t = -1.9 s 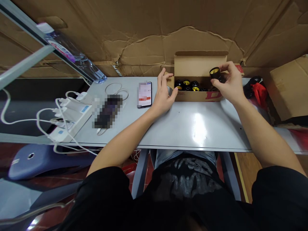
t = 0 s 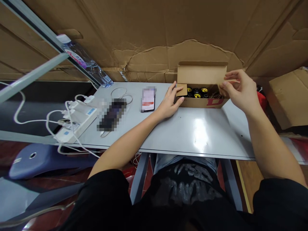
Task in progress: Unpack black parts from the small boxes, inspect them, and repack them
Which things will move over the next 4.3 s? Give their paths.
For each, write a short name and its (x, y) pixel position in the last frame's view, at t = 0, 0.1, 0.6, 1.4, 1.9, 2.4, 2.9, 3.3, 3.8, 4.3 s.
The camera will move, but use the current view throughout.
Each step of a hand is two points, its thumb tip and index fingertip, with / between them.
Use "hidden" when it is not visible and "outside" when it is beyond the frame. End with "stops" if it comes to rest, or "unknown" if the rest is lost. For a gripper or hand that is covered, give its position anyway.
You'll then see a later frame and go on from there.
small cardboard box with red print: (201, 91) (202, 91) (204, 92) (201, 97) (199, 106) (191, 104) (182, 84) (190, 83) (183, 78) (183, 78)
small cardboard box with red print: (237, 80) (237, 80) (237, 80) (237, 80) (217, 81) (228, 70) (218, 90) (211, 100) (213, 93) (215, 94)
left hand: (183, 100)/(182, 88) (182, 98)/(182, 89) (177, 92)/(173, 81) (181, 100)/(183, 92) (177, 109)/(175, 103) (173, 103)/(172, 99) (171, 86)/(172, 82) (171, 85)/(172, 80) (182, 96)/(186, 83) (191, 98)/(191, 91)

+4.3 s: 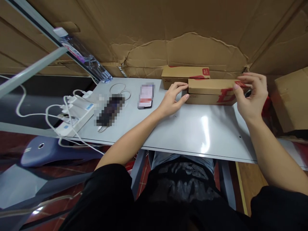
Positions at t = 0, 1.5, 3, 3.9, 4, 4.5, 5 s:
black cylindrical part: hidden hidden hidden (187, 95) (187, 94) (192, 99) (191, 110)
black cylindrical part: hidden hidden hidden (227, 93) (231, 93) (219, 94) (204, 110)
left hand: (188, 96)/(190, 88) (190, 95)/(192, 96) (190, 91)/(192, 87) (180, 100)/(193, 88) (180, 100)/(195, 87) (186, 107)/(196, 90) (190, 113)/(194, 107)
right hand: (234, 86)/(235, 78) (219, 98)/(219, 103) (213, 100)/(216, 107) (227, 98)/(227, 103) (230, 97)/(225, 99) (216, 105)/(215, 84) (202, 115)/(199, 106)

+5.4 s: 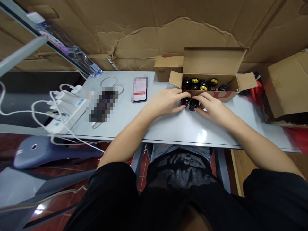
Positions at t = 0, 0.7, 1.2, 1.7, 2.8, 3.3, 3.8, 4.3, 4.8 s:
black cylindrical part: hidden hidden hidden hidden (209, 92) (202, 103) stops
black cylindrical part: hidden hidden hidden hidden (233, 68) (230, 77) (226, 85) (212, 107) (211, 104)
left hand: (182, 104)/(187, 97) (182, 103)/(189, 95) (194, 88)/(191, 84) (189, 89)/(186, 87) (206, 90)/(208, 86) (203, 104)/(199, 97) (200, 101)/(200, 94) (189, 79)/(188, 77) (180, 85)/(184, 80)
right hand: (196, 108)/(190, 100) (193, 107)/(197, 99) (210, 89)/(202, 88) (202, 91)/(201, 93) (227, 80)/(234, 68) (216, 90)/(219, 73) (215, 95)/(218, 82) (211, 112)/(209, 105) (215, 107)/(211, 102)

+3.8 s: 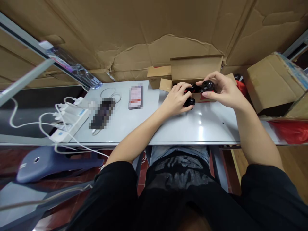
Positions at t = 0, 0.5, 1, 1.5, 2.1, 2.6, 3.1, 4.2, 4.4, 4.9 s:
black cylindrical part: (207, 87) (202, 108) (200, 105) (199, 102) stops
black cylindrical part: hidden hidden (174, 85) (175, 83) (171, 107) (172, 108) (173, 110) (173, 110) (173, 110) hidden
black cylindrical part: hidden hidden hidden hidden (184, 87) (184, 87) (184, 86) (176, 80) (171, 80) (184, 94)
black cylindrical part: hidden hidden hidden hidden hidden hidden hidden (205, 82) (205, 82) (210, 93)
left hand: (190, 104)/(190, 97) (178, 84)/(178, 83) (172, 90)/(175, 85) (174, 86)/(174, 80) (172, 108)/(172, 103) (174, 111)/(176, 105) (184, 87)/(186, 83) (172, 81)/(175, 75) (169, 80)/(173, 66) (188, 103)/(189, 87)
right hand: (199, 96)/(202, 85) (202, 113)/(199, 106) (204, 107)/(200, 104) (207, 83)/(204, 91) (201, 90)/(199, 95) (199, 91)/(195, 93) (199, 92)/(194, 92) (203, 84)/(203, 72) (206, 84)/(208, 73) (211, 98)/(210, 89)

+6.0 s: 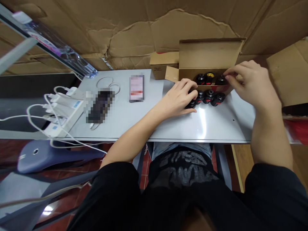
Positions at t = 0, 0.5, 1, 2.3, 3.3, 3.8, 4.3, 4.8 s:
black cylindrical part: (221, 80) (224, 78) (221, 78) (200, 103) stops
black cylindrical part: (210, 78) (210, 78) (210, 78) (210, 78) (213, 78) (202, 81) (211, 107) (209, 105)
left hand: (193, 111)/(195, 100) (196, 106)/(195, 91) (195, 117)/(200, 88) (192, 114)/(195, 95) (197, 105)/(203, 101) (200, 90)/(200, 73) (208, 109)/(214, 105) (189, 96)/(189, 81)
right hand: (227, 76)/(222, 78) (220, 76)/(219, 73) (221, 78)/(221, 70) (202, 105)/(199, 102) (214, 77)/(211, 83) (211, 88)/(209, 83) (205, 77)/(199, 78) (198, 77)/(202, 71)

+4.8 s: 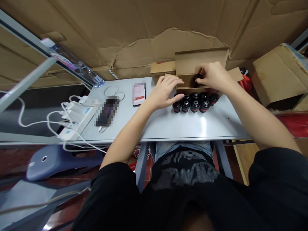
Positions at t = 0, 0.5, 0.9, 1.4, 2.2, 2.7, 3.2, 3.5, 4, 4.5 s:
black cylindrical part: (177, 107) (177, 107) (177, 107) (177, 107) (173, 115) (186, 77) (184, 80) (184, 81) (185, 83) (185, 84)
black cylindrical part: (198, 79) (216, 109) (213, 108) stops
left hand: (185, 98)/(185, 86) (181, 116)/(185, 90) (181, 115)/(184, 92) (174, 100)/(179, 93) (170, 92)/(178, 89) (183, 80)/(182, 74) (181, 82)/(180, 80) (181, 82)/(181, 81) (182, 83)/(181, 83) (183, 83)/(182, 84)
right hand: (193, 81)/(197, 77) (218, 109)/(224, 105) (215, 105)/(222, 102) (189, 113)/(189, 106) (174, 117)/(171, 117) (182, 80)/(184, 75) (180, 88)/(182, 79) (179, 85)/(183, 80) (178, 89)/(184, 81) (180, 86)/(184, 81)

